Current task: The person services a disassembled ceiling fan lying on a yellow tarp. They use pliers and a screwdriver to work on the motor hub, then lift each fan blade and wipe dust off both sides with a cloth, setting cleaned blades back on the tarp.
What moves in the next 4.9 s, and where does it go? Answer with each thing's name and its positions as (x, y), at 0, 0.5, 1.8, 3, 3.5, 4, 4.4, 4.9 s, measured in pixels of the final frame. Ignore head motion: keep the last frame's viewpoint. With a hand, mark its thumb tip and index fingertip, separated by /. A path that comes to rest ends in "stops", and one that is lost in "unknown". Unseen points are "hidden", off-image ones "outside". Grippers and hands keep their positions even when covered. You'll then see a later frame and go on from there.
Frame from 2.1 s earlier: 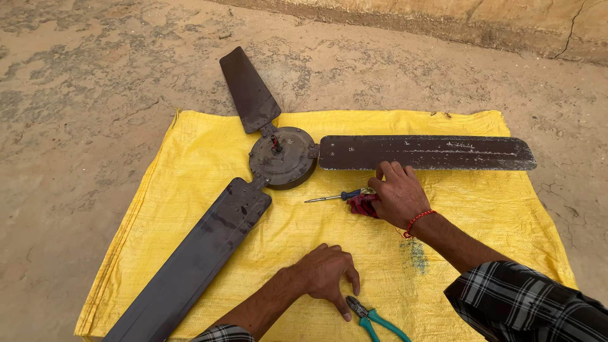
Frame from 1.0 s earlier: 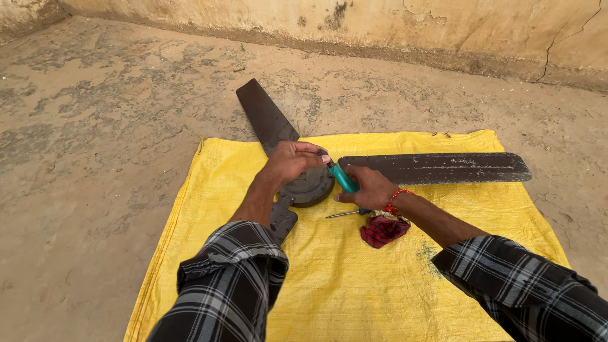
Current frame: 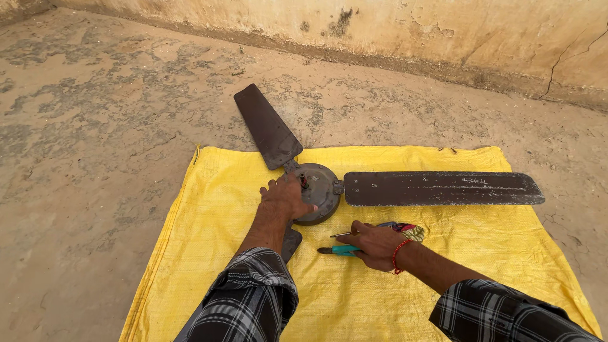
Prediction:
blue-handled screwdriver: (366, 229) (368, 239) (365, 181) (352, 177) (349, 175) (349, 177) (349, 179) (350, 183)
left hand: (316, 213)/(290, 177) (329, 213)/(295, 172) (335, 210)/(306, 168) (335, 210)/(307, 169) (334, 208)/(306, 168) stops
right hand: (352, 255)/(340, 240) (378, 245)/(379, 235) (369, 178)/(373, 180) (347, 169)/(363, 166) (347, 175)/(359, 165) (347, 176)/(355, 166) (346, 181)/(347, 175) (361, 199)/(361, 190)

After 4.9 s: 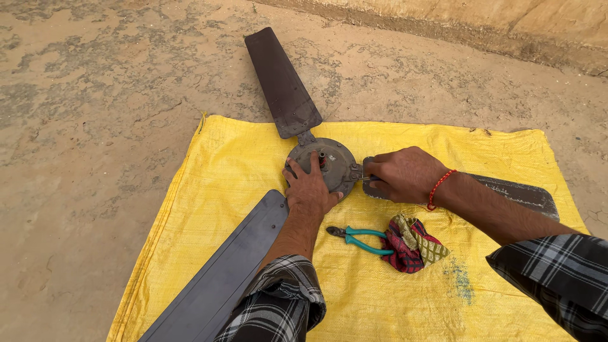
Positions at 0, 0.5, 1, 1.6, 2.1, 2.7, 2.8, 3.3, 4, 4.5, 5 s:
teal-handled pliers: (358, 238) (358, 238) (356, 240) (377, 198) (373, 193) (371, 193) (370, 194) (371, 195) (376, 187) (374, 191) (365, 195)
blue-handled screwdriver: (366, 177) (376, 217) (371, 223) stops
right hand: (377, 188)/(377, 177) (377, 238)/(377, 223) (363, 258)/(367, 231) (376, 215)/(387, 205) (373, 208)/(384, 197) (368, 214)/(380, 203) (367, 216)/(380, 204) (370, 210)/(381, 204) (376, 208)/(383, 192) (369, 216)/(379, 201) (358, 222)/(370, 205)

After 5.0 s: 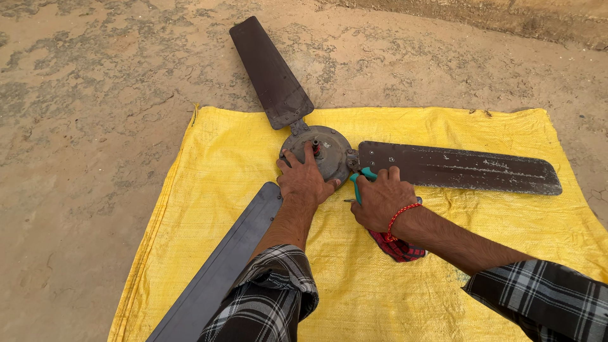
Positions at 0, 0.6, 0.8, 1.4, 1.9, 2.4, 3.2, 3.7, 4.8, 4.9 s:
teal-handled pliers: (362, 180) (366, 178) (373, 169) (382, 170) (367, 178) (362, 185) (359, 182) (372, 178) (363, 186) (360, 187)
right hand: (355, 207)/(368, 190) (366, 207)/(372, 184) (378, 194)/(381, 174) (379, 182)/(389, 161) (368, 198)/(370, 164) (360, 208)/(359, 168) (356, 208)/(355, 166) (381, 199)/(357, 165) (364, 208)/(356, 171) (357, 209)/(357, 174)

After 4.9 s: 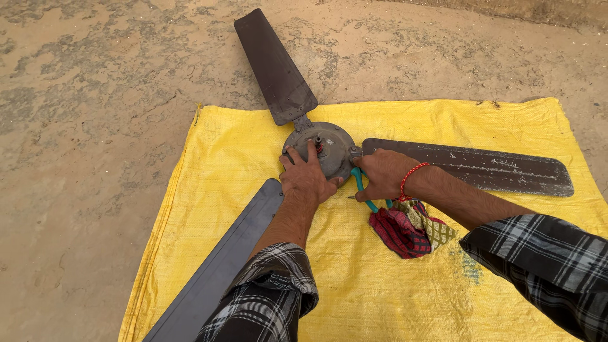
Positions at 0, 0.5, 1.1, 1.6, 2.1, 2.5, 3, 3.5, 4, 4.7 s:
teal-handled pliers: (364, 180) (382, 158) (365, 180) (382, 159) (366, 180) (381, 161) (366, 181) (381, 161) (365, 181) (381, 159)
right hand: (361, 201)/(361, 167) (403, 163)/(359, 156) (360, 202)/(363, 169) (387, 174)/(358, 160) (362, 201)/(361, 166) (399, 173)/(358, 160) (361, 202)/(366, 171) (393, 177)/(361, 158) (362, 200)/(363, 166) (392, 174)/(359, 157)

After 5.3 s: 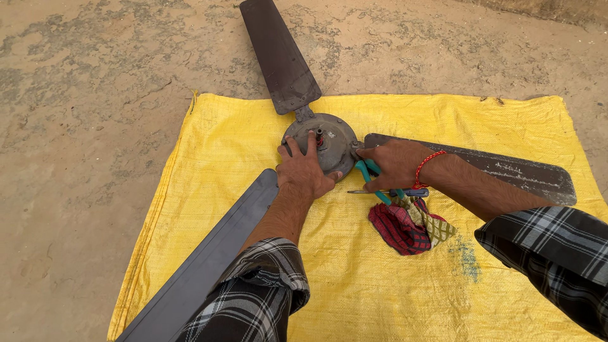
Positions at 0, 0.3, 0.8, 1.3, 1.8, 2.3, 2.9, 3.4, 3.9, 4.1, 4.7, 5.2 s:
teal-handled pliers: (369, 171) (377, 161) (371, 151) (372, 154) (375, 155) (379, 149) (374, 160) (378, 155) (379, 153) (373, 161) (379, 150) (379, 149)
right hand: (367, 193)/(359, 154) (391, 178)/(359, 154) (379, 171)/(359, 143) (381, 171)/(359, 144) (388, 172)/(362, 145) (402, 159)/(363, 144) (387, 176)/(367, 149) (393, 168)/(365, 147) (398, 163)/(365, 145) (379, 179)/(364, 150) (396, 161)/(366, 143) (392, 163)/(366, 142)

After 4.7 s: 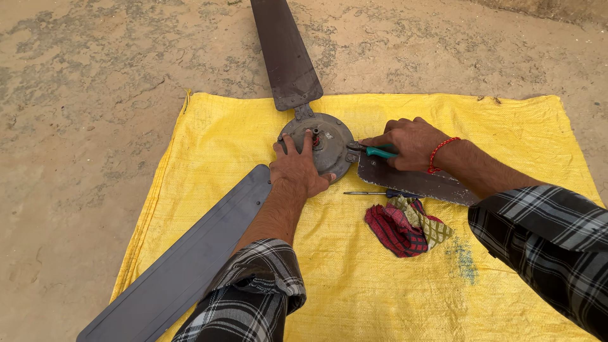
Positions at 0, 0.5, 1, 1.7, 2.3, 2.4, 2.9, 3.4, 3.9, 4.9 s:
teal-handled pliers: (377, 151) (377, 150) (371, 164) (373, 161) (376, 148) (374, 154) (376, 147) (375, 162) (376, 153) (369, 158)
right hand: (394, 162)/(364, 144) (390, 164)/(364, 143) (369, 180)/(360, 150) (375, 179)/(362, 149) (392, 160)/(359, 144) (387, 169)/(361, 145) (395, 162)/(359, 145) (379, 179)/(362, 148) (393, 163)/(358, 146) (382, 170)/(357, 148)

